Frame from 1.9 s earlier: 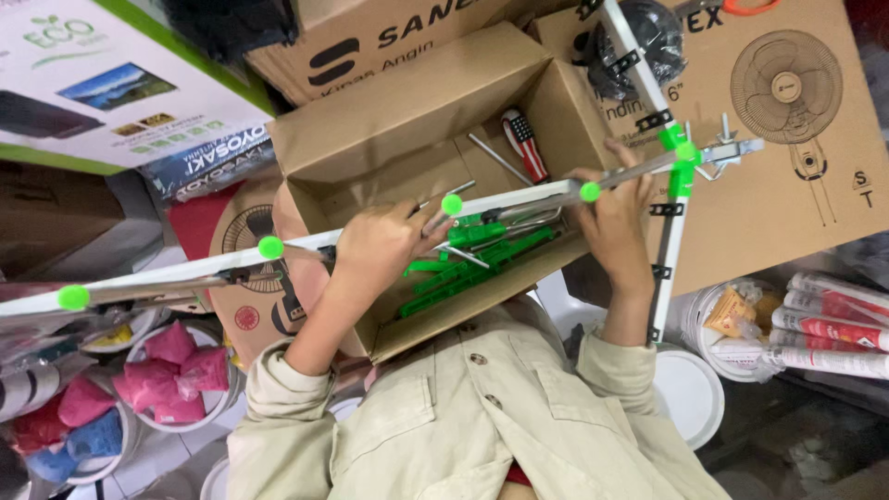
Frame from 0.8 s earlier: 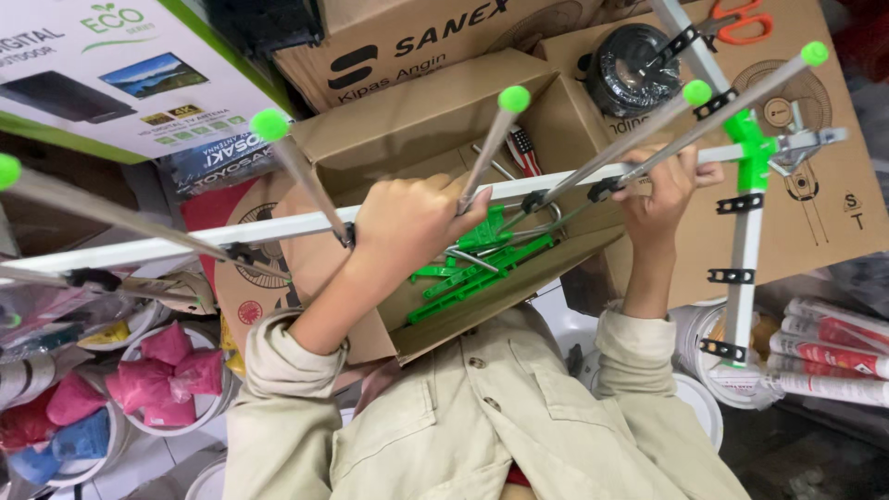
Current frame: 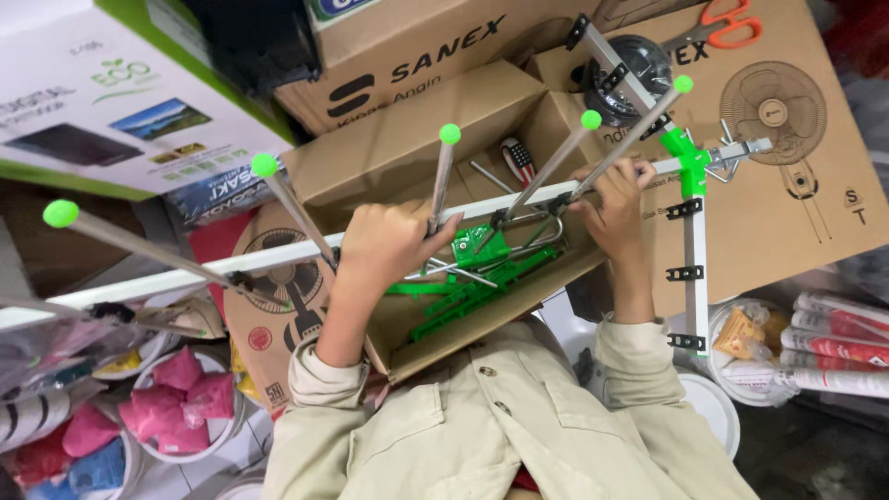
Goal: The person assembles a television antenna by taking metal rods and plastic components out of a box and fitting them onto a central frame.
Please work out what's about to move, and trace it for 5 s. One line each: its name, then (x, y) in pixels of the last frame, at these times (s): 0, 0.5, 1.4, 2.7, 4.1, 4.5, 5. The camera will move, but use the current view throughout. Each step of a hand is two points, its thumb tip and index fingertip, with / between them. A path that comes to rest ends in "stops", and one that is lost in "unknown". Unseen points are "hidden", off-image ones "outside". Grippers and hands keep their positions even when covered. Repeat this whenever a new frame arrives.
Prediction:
antenna frame with green-capped rods: (433, 218) (445, 237) (480, 251) (461, 302) (452, 273) stops
left hand: (457, 222)/(420, 229) (472, 245)/(454, 192) (524, 252)/(465, 242) (467, 325)/(483, 290) (506, 245)/(509, 242) (528, 261)/(505, 243) (515, 262)/(506, 237)
right hand: (564, 203)/(577, 180) (616, 219)/(631, 197) (661, 223)/(701, 225) (602, 200)/(640, 224) (606, 215)/(611, 203) (586, 316)/(588, 303) (685, 293)/(704, 267)

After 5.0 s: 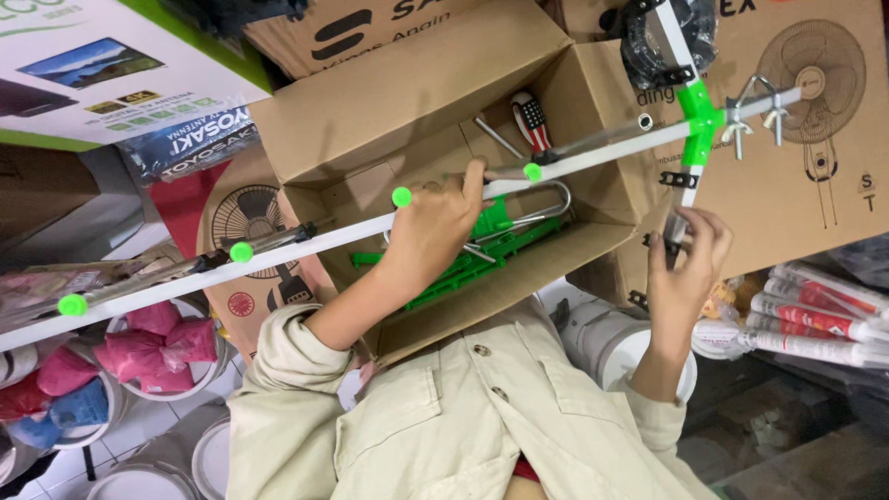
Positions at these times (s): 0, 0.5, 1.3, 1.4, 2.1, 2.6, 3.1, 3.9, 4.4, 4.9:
green dipole box with metal loops: (489, 219) (489, 219) (498, 195) (499, 196) (505, 196) (487, 202) (447, 192) (439, 197) (439, 197) (445, 224)
long green plastic bracket: (497, 247) (497, 247) (497, 247) (497, 247) (497, 247) (497, 247) (497, 247) (442, 240) (432, 242) (426, 253)
green plastic bracket: (378, 258) (378, 258) (378, 258) (378, 258) (378, 258) (378, 258) (378, 258) (420, 266) hidden hidden
left hand: (476, 200)/(466, 172) (468, 201)/(466, 161) (480, 198)/(473, 145) (482, 197)/(474, 141) (464, 188)/(478, 137) (413, 232)/(383, 193) (416, 228)/(386, 199) (407, 228)/(380, 194) stops
right hand: (653, 238)/(676, 210) (554, 228)/(557, 209) (560, 205)/(561, 195) (576, 206)/(575, 209) (589, 208)/(572, 199) (574, 195)/(575, 195) (529, 202)/(521, 188) (486, 251)/(454, 249) (530, 240)/(506, 228) (506, 221)/(496, 213)

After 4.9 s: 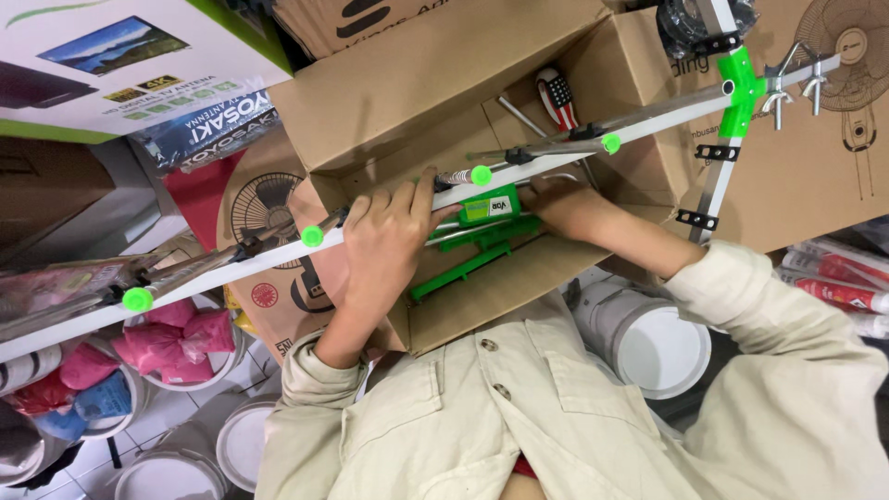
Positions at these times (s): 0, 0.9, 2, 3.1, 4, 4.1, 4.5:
antenna frame with green-capped rods: (451, 194) (450, 196) (448, 189) (451, 183) (452, 183) (448, 175) (449, 159)
green dipole box with metal loops: (489, 207) (508, 181) (456, 229) (455, 223) (459, 209) stops
American flag pattern screwdriver: (557, 103) (557, 103) (557, 103) (557, 103) (529, 111) (539, 99) (528, 161)
long green plastic bracket: (489, 233) (489, 233) (516, 234) (508, 250) (508, 224) stops
short silver metal rod: (524, 119) (524, 119) (524, 119) (524, 119) (524, 119) (521, 144) (490, 179)
left hand: (451, 210)/(424, 172) (450, 212)/(426, 174) (460, 204)/(431, 166) (459, 199)/(430, 159) (463, 187)/(437, 149) (459, 180)/(433, 138) (457, 168)/(434, 121)
right hand: (542, 205)/(530, 197) (566, 182)/(542, 164) (543, 234)/(535, 218) (574, 236)/(550, 214) (553, 154)/(548, 135) (552, 159)/(549, 131) (531, 182)/(529, 162)

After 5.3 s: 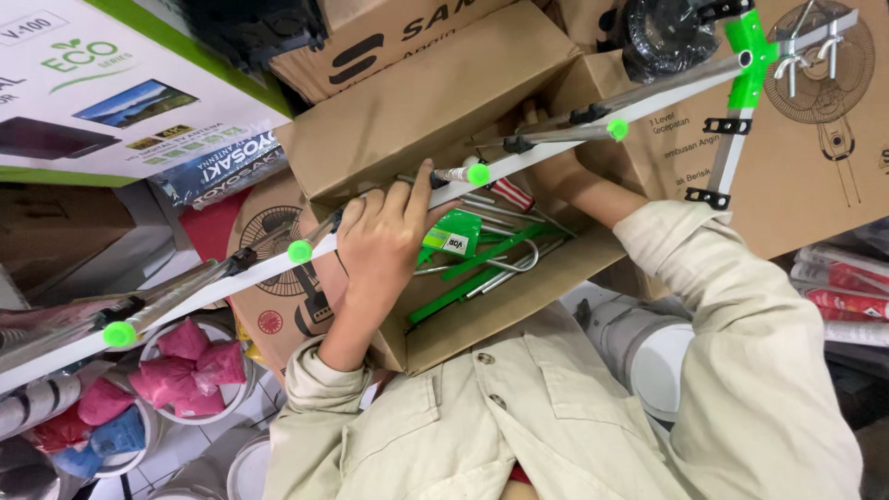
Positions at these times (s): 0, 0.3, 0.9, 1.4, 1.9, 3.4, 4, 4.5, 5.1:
antenna frame with green-capped rods: (438, 194) (434, 197) (441, 208) (449, 211) (466, 215) (422, 227) stops
small green end cap: hidden hidden hidden (740, 126) (692, 127) (652, 158) (653, 159) (634, 158) (643, 163)
left hand: (448, 200)/(422, 161) (447, 202)/(420, 165) (437, 221)/(423, 179) (441, 232)/(436, 181) (508, 265)/(501, 238) (529, 205)/(523, 179) stops
right hand: (518, 155)/(510, 122) (526, 133)/(531, 126) (580, 228)/(573, 214) (728, 133)/(751, 117) (679, 129)/(707, 118) (650, 161)/(657, 154) (650, 161)/(664, 156) (619, 160)/(653, 143) (625, 170)/(636, 146)

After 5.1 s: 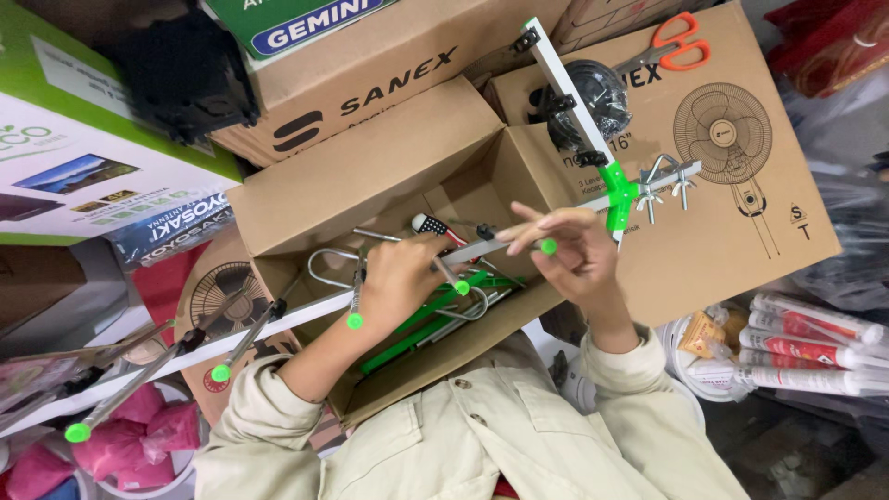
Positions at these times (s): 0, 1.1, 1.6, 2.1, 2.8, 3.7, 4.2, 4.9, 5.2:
antenna frame with green-capped rods: (358, 296) (360, 293) (360, 293) (361, 294) (360, 293) (357, 297) (354, 285) (344, 283) (343, 297)
small green end cap: (549, 246) hidden (548, 248) (550, 247) (553, 246) (554, 247) (533, 242) (562, 221) (584, 205)
right hand: (534, 252)/(542, 231) (547, 236)/(540, 263) (556, 237)/(543, 265) (557, 237)/(543, 264) (547, 257)/(542, 241) (538, 253)/(564, 215) (603, 267)/(610, 243) (650, 263)/(638, 248) (658, 270)/(644, 255)

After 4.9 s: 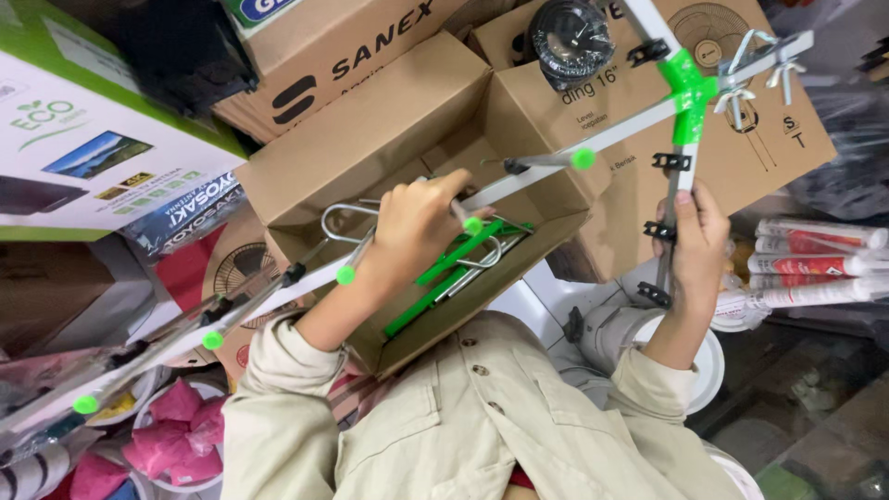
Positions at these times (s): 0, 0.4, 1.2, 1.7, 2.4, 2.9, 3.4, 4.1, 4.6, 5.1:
antenna frame with green-capped rods: (369, 250) (370, 264) (391, 221) (388, 234) (396, 240) (394, 240) (394, 241) (401, 276) (464, 319) (459, 321)
green dipole box with metal loops: (447, 247) (447, 247) (447, 247) (442, 244) (449, 230) (509, 247) (677, 169) (613, 146) (800, 144) (849, 208)
small green end cap: (583, 158) (605, 137) (570, 113) (566, 136) (579, 156) (576, 155) (575, 157) (588, 219) (783, 323) (775, 408)
long green plastic bracket: (460, 251) (460, 251) (460, 251) (460, 251) (520, 225) (549, 213) (523, 243) stops
left hand: (491, 215)/(467, 186) (490, 221)/(472, 192) (484, 183)/(464, 173) (480, 197)/(467, 167) (397, 258)/(380, 217) (395, 255)/(379, 221) (398, 257)/(382, 217) (421, 282)/(408, 253) (478, 326)/(480, 292) (469, 340)/(487, 308)
right hand: (681, 192)/(667, 179) (690, 198)/(674, 186) (505, 248)/(493, 218) (454, 255)/(424, 215) (470, 254)/(447, 218) (537, 263)/(510, 216) (699, 204)/(657, 135) (634, 155)/(600, 113) (795, 182)/(781, 85) (802, 240)/(868, 122)

